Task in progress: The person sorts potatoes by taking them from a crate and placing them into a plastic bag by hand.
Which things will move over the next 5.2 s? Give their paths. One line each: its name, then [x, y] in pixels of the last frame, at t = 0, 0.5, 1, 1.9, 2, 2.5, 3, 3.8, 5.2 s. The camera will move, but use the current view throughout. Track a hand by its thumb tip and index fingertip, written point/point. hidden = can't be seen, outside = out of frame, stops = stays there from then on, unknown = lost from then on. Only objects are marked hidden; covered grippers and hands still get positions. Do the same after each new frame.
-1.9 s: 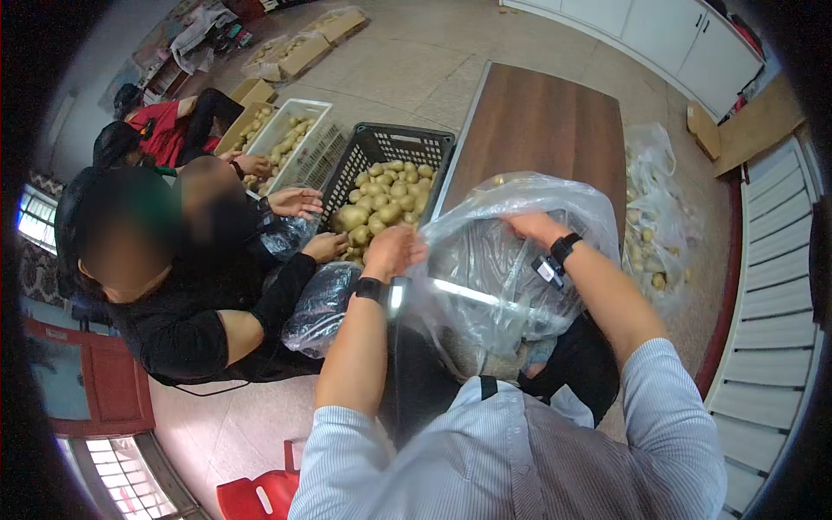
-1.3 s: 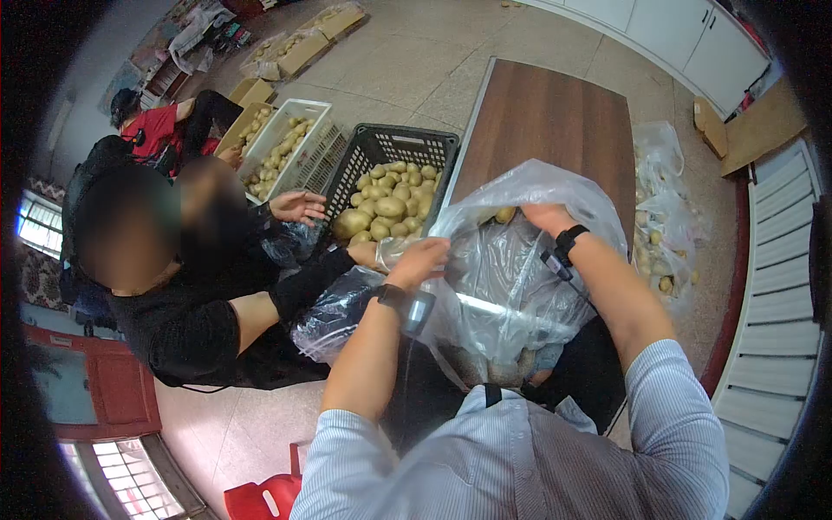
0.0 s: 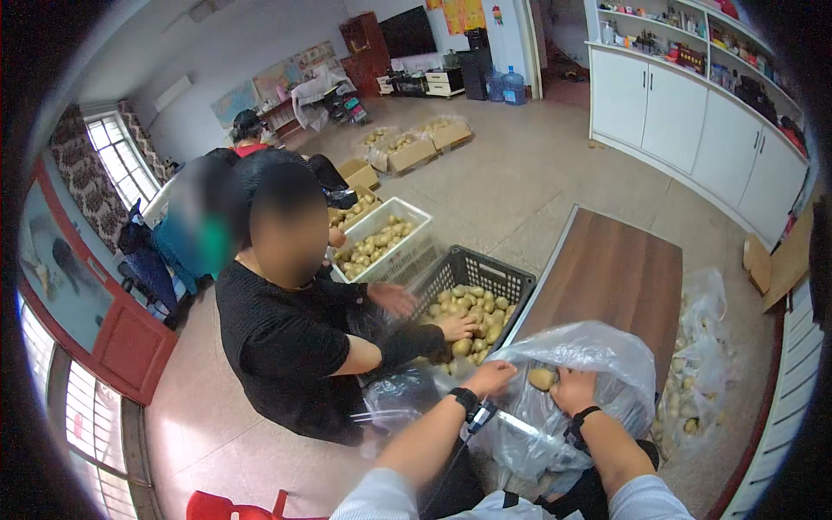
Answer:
large clear plastic bag: [566, 396] [569, 400] [562, 407] [542, 409] stops
plump yellow potato: [541, 377] [530, 385] [520, 381] [497, 374] [487, 364] [457, 350] [455, 348] hidden hidden
oblong yellow potato: hidden [577, 382] [577, 382] [577, 382] [577, 382] hidden hidden [561, 396] [497, 364]
left hand: [515, 369]/[515, 373] [513, 373]/[511, 376] [508, 371]/[505, 376] [498, 358]/[505, 370] [481, 348]/[492, 358] [448, 343]/[454, 342] [446, 345]/[450, 341] [451, 349]/[454, 347] [490, 354]/[496, 359]
right hand: [558, 382]/[562, 362] [529, 399]/[525, 390] [546, 403]/[542, 392] [511, 387]/[516, 376] [525, 392]/[532, 379] [565, 394]/[569, 372] [574, 398]/[573, 386] [560, 404]/[561, 387] [517, 379]/[513, 379]

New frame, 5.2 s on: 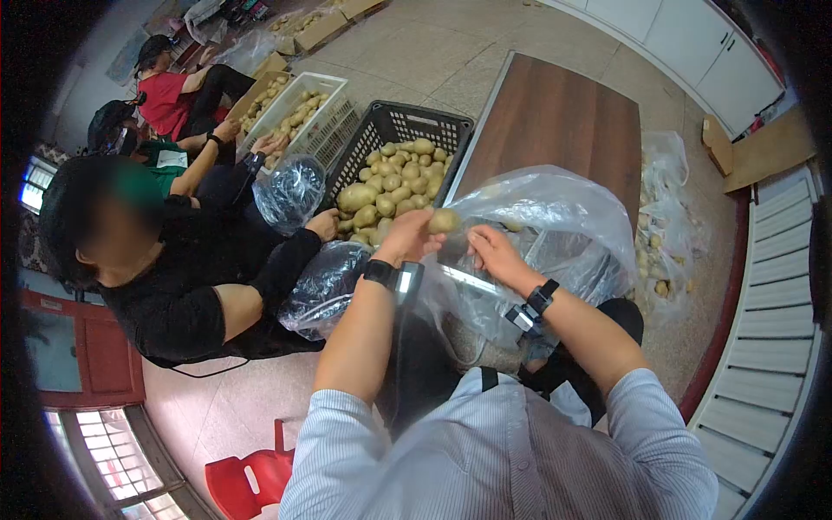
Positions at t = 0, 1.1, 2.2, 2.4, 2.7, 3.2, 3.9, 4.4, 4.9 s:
oval yellow potato: [512, 225] [512, 225] [507, 235] [509, 229] [483, 246] [456, 252] hidden hidden hidden
oval yellow potato: hidden hidden hidden hidden [532, 248] [532, 248] [525, 253] [520, 257] [494, 246]
left hand: [432, 210]/[441, 215] [452, 222]/[453, 225] [454, 221]/[455, 228] [451, 223]/[452, 230] [456, 222]/[456, 229] [457, 230]/[458, 238] [389, 213]/[389, 212] [376, 213]/[379, 208] [428, 217]/[432, 218]
right hand: [471, 236]/[466, 236] [513, 192]/[514, 186] [512, 246]/[511, 224] [512, 243]/[514, 221] [478, 258]/[487, 242] [469, 253]/[472, 252] [529, 258]/[521, 241] [523, 265]/[522, 241] [487, 254]/[490, 247]

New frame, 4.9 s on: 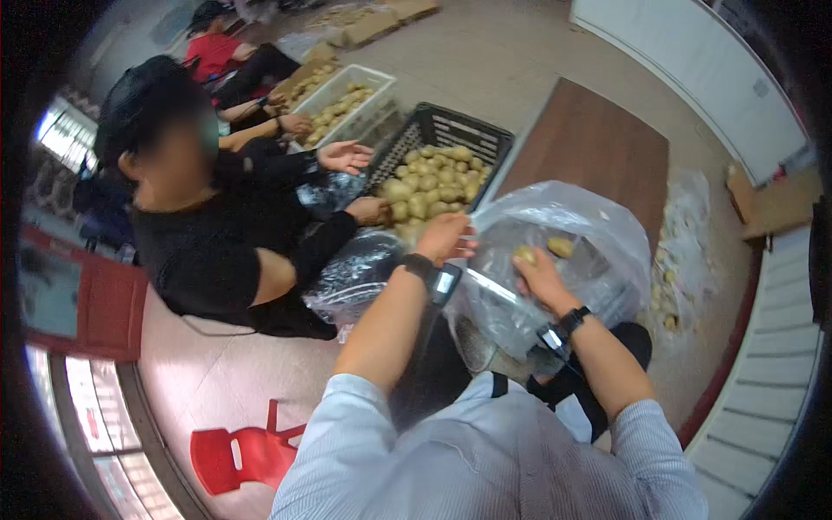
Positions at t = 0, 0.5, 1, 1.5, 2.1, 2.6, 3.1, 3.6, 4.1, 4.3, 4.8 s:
large clear plastic bag: [546, 270] [546, 270] [546, 270] [546, 270] [546, 270] [546, 270] [546, 270] [555, 275] [556, 270] [549, 265] [562, 257]
oval yellow potato: [524, 255] [489, 250] [446, 216] [437, 215] hidden hidden hidden hidden hidden hidden hidden
oblong yellow potato: [560, 246] [560, 246] [553, 244] [553, 249] [533, 268] [492, 257] hidden hidden hidden hidden hidden
left hand: [466, 218]/[468, 221] [491, 231]/[493, 241] [434, 201]/[446, 207] [421, 203]/[433, 207] [410, 207]/[417, 211] [462, 216]/[465, 226] [433, 205]/[438, 205] [467, 255]/[456, 247] [455, 208]/[460, 213] [459, 208]/[463, 216] [482, 218]/[478, 222]
right hand: [516, 262]/[518, 257] [499, 247]/[496, 251] [559, 257]/[556, 237] [561, 261]/[560, 247] [533, 271]/[538, 265] [502, 253]/[500, 263] [527, 271]/[539, 238] [655, 254]/[657, 252] [692, 210]/[688, 207] [687, 218]/[694, 208] [581, 243]/[581, 238]

